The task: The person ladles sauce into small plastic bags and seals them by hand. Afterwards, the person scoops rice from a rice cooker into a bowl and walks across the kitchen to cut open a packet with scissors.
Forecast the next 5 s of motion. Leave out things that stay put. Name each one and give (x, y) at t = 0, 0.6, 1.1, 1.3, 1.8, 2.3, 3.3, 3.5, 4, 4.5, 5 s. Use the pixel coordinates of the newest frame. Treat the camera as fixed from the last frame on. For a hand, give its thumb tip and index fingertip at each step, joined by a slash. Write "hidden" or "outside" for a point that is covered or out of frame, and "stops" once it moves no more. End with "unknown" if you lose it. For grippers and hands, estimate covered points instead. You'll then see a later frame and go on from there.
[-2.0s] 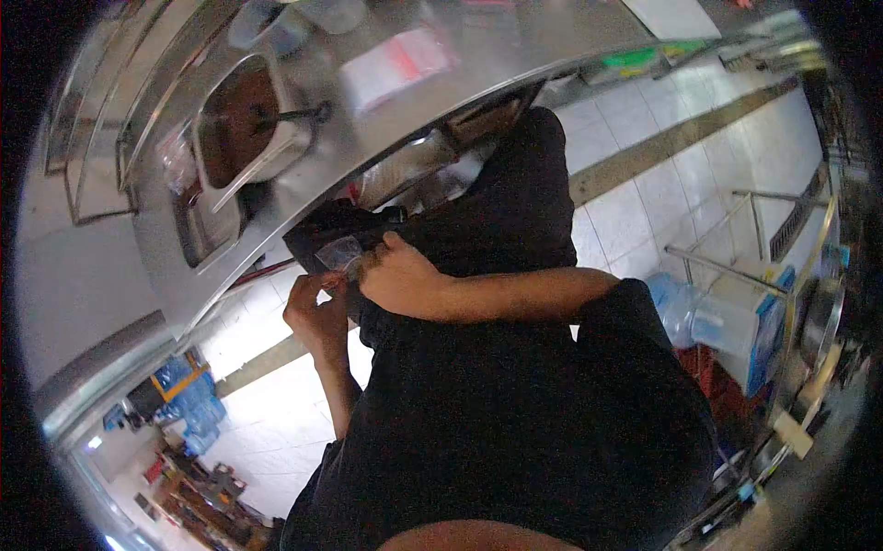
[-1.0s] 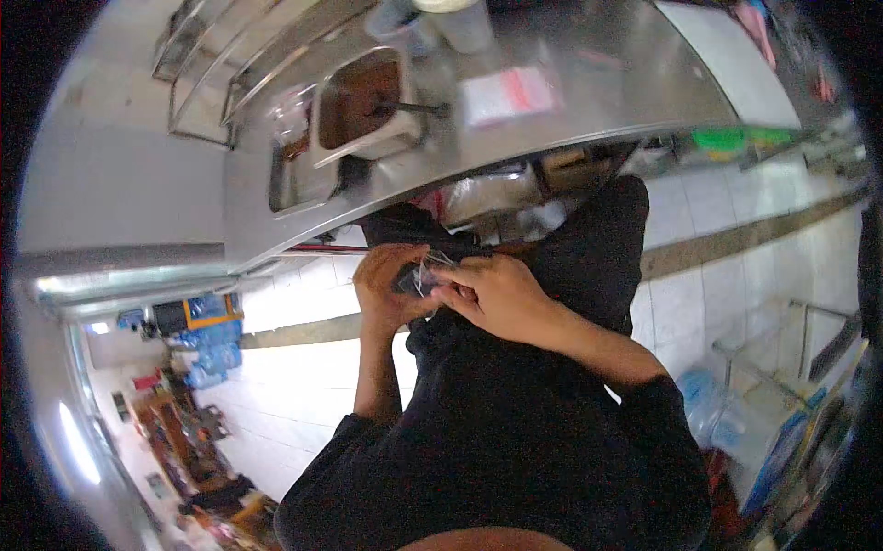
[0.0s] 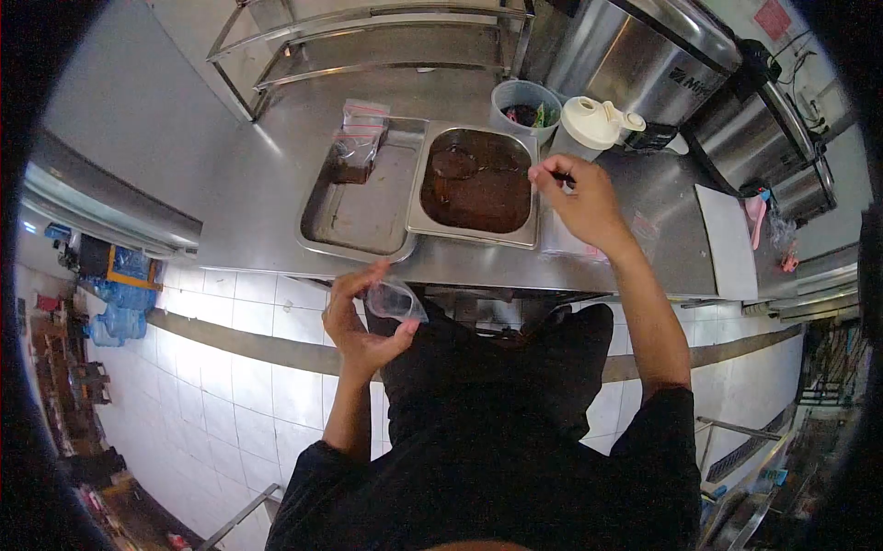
small clear zip bag: (395, 302) (414, 191) (469, 158) (472, 157) (464, 156) (460, 158) (491, 335) (494, 332) (495, 336) (462, 344) (335, 224)
black long-handled ladle: (494, 168) (521, 180) (549, 111) (541, 107) (534, 114) (548, 113) (518, 158) stops
left hand: (414, 313)/(375, 272) (439, 200)/(399, 154) (488, 174)/(456, 133) (495, 172)/(462, 134) (483, 164)/(453, 125) (481, 169)/(443, 130) (475, 336)/(469, 333) (480, 335)/(471, 335) (487, 333)/(482, 336) (458, 342)/(453, 337) (322, 208)/(329, 198)
right hand: (533, 177)/(538, 178) (558, 184)/(562, 190) (593, 128)/(594, 130) (587, 122)/(594, 123) (578, 129)/(590, 120) (565, 144)/(577, 124) (508, 329)/(511, 319) (509, 331)/(514, 322) (503, 342)/(507, 329) (483, 349)/(482, 334) (648, 245)/(665, 224)

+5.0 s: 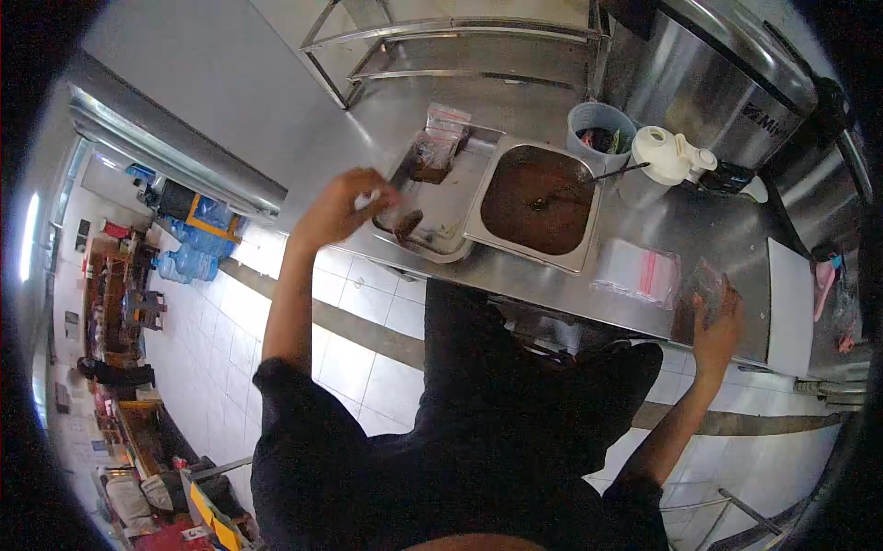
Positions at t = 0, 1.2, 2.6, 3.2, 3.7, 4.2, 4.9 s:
small clear zip bag: (400, 218) (437, 150) stops
small clear zip bag: (706, 287) (538, 349) (536, 337) (525, 329) (532, 336) (547, 331) (521, 320)
left hand: (388, 201)/(396, 194) (443, 370)/(427, 354) (524, 351)/(526, 349) (526, 357)/(521, 350) (524, 354)/(515, 351) (525, 343)/(524, 337) (509, 338)/(501, 343)
right hand: (703, 295)/(724, 276) (545, 347)/(546, 329) (548, 361)/(562, 351) (537, 366)/(543, 352) (519, 361)/(527, 354) (528, 353)/(532, 344) (523, 336)/(529, 325)

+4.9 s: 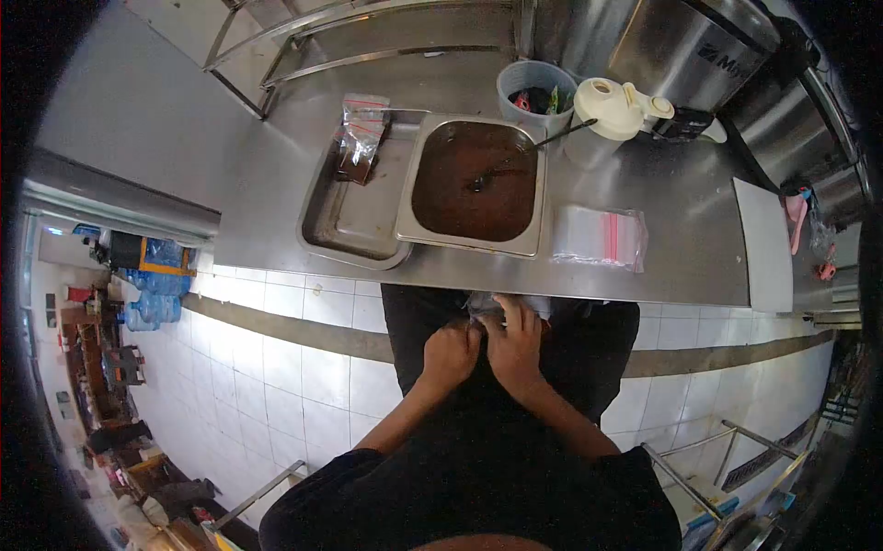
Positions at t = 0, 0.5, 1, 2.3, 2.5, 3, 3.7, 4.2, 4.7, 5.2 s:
small clear zip bag: (483, 309) (496, 324) hidden (476, 326) (459, 342) (423, 326) (390, 297) (378, 210) (466, 160) (471, 151)
black long-handled ladle: (527, 152) hidden hidden hidden hidden (512, 167) (485, 180) (533, 156) (557, 95) (538, 97)
left hand: (473, 330)/(466, 335) (455, 335)/(449, 337) (473, 359)/(461, 330) (460, 364)/(437, 319) (464, 359)/(444, 316) (441, 342)/(394, 300) (413, 311)/(363, 275) (402, 225)/(342, 181) (480, 186)/(429, 116) (484, 173)/(430, 106)
right hand: (488, 327)/(491, 314) (473, 354)/(472, 344) (490, 353)/(487, 343) (468, 354)/(470, 348) (465, 361)/(458, 339) (537, 156)/(542, 136) (527, 185)/(534, 181) (570, 177)/(576, 176) (608, 126)/(615, 127) (588, 130)/(600, 116)

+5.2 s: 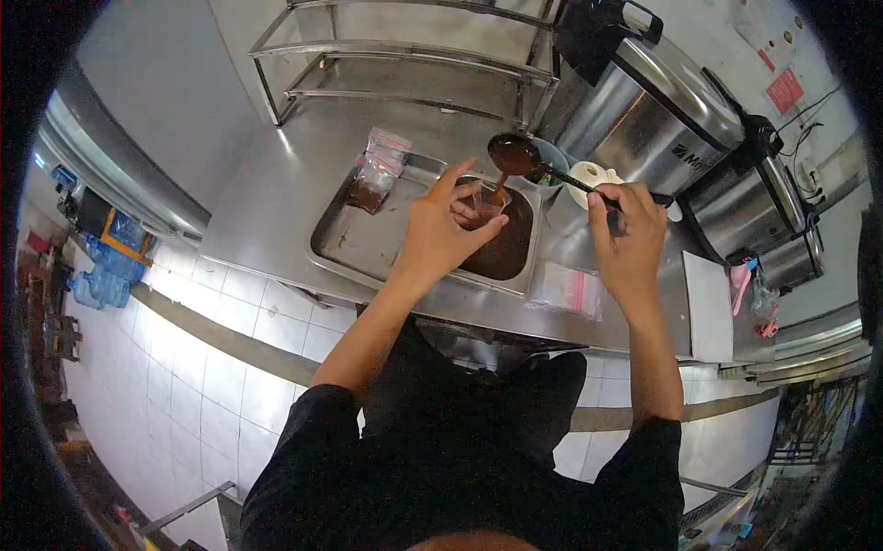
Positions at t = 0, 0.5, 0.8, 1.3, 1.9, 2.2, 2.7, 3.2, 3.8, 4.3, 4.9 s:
small clear zip bag: (486, 204) (486, 197) (489, 201) (484, 318) (489, 357) (482, 364) (410, 355) (329, 215) (329, 215) (329, 215) hidden
black long-handled ladle: (552, 172) (548, 184) (536, 214) stops
deep steel sauce pan: (494, 238) (494, 238) (494, 238) (494, 238) (494, 238) (494, 238) (494, 238) (494, 238) (478, 226) (428, 190) (432, 198)
shallow steel tray: (370, 225) (370, 225) (370, 225) (370, 225) (370, 225) (370, 225) (370, 225) (372, 228) (363, 230) (343, 216) (351, 234)
left hand: (503, 223)/(471, 161) (504, 216)/(470, 151) (507, 224)/(470, 158) (462, 308)/(461, 305) (475, 362)/(471, 356) (474, 370)/(471, 361) (401, 353)/(397, 336) (339, 280)/(322, 255) (345, 287)/(314, 258) (325, 226)/(312, 198) (319, 170)/(314, 147)
right hand: (590, 203)/(599, 195) (589, 207)/(598, 196) (547, 230)/(557, 203) (506, 320)/(503, 312) (496, 365)/(495, 354) (488, 365)/(489, 357) (422, 344)/(423, 338) (385, 182)/(419, 152) (487, 266)/(524, 244) (434, 247)/(480, 206) (445, 361)/(456, 345)

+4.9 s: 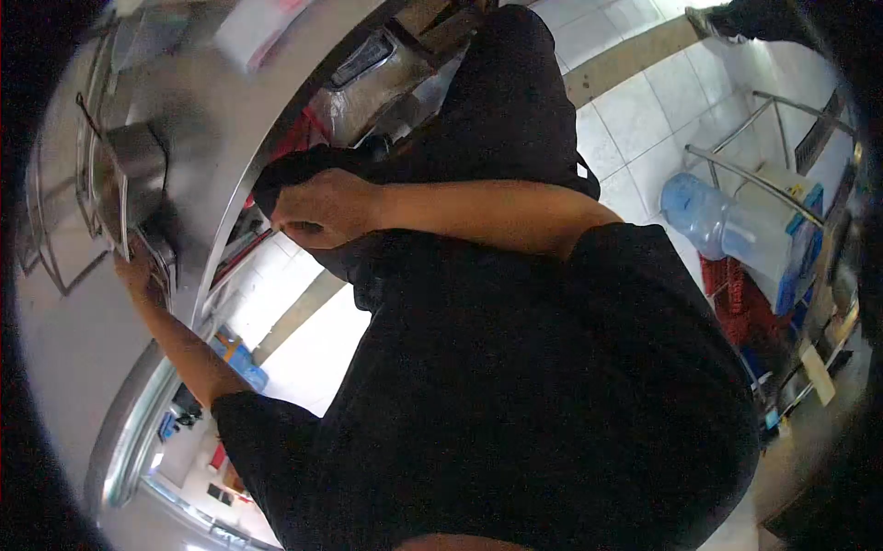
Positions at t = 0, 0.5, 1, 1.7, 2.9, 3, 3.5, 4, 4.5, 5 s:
round metal bowl: hidden hidden hidden hidden hidden (314, 121) (292, 213) (359, 137) (445, 113) (695, 79)
stained pink rice scoop: hidden hidden hidden hidden hidden hidden (290, 197) (360, 133) (440, 118) (642, 64)
left hand: (136, 239)/(121, 240) (115, 260)/(105, 256) (312, 300)/(295, 308) (309, 220)/(279, 227) (327, 85)/(339, 80) (310, 120)/(321, 110) (326, 248)/(317, 237) (346, 191)/(347, 189) (365, 177)/(376, 172) (252, 104)/(254, 85)
right hand: (287, 236)/(266, 219) (328, 165)/(333, 141) (337, 46)/(354, 33) (345, 23)/(357, 15) outside outside (354, 49)/(366, 44) (412, 34)/(395, 46) (549, 91)/(543, 59) (787, 176)/(794, 155)

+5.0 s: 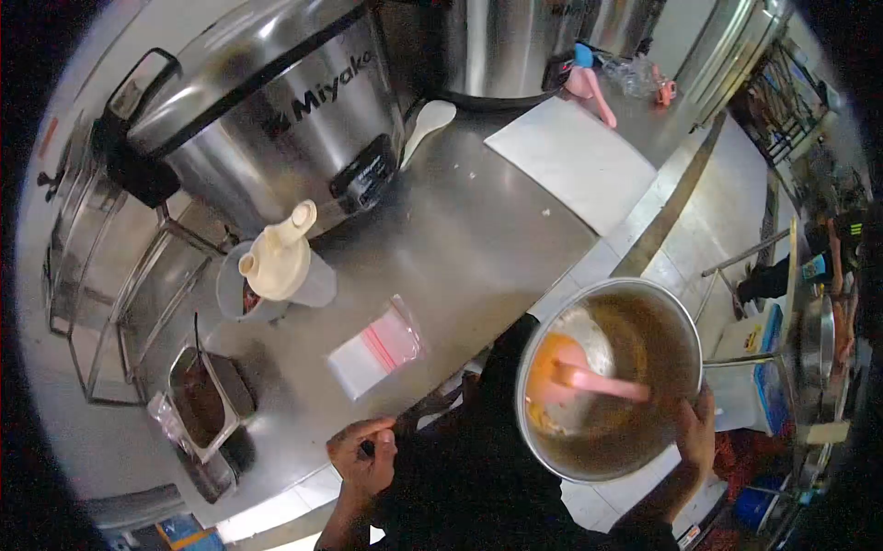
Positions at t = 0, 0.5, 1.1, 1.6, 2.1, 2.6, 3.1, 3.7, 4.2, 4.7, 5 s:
round metal bowl: (608, 379) (437, 239) (437, 239) (437, 239) (437, 239) (436, 237) (435, 244) (432, 240) (436, 225) stops
stained pink rice scoop: (579, 377) (421, 256) (421, 256) (421, 256) (421, 256) (421, 246) (419, 251) (418, 250) (421, 241) stops
pink rice scoop: (589, 90) (589, 90) (589, 90) (589, 90) (589, 90) (589, 90) (586, 87) outside outside outside outside
left hand: (388, 431)/(387, 420) (285, 376)/(263, 342) (548, 241)/(465, 160) (483, 318)/(416, 295) (412, 283)/(367, 288) (376, 273)/(327, 302) (395, 284)/(344, 309) (395, 289)/(342, 312) (398, 353)/(355, 368) (394, 311)/(357, 331) (407, 289)/(377, 296)
right hand: (674, 400)/(687, 375) (568, 229)/(584, 156) outside outside unknown

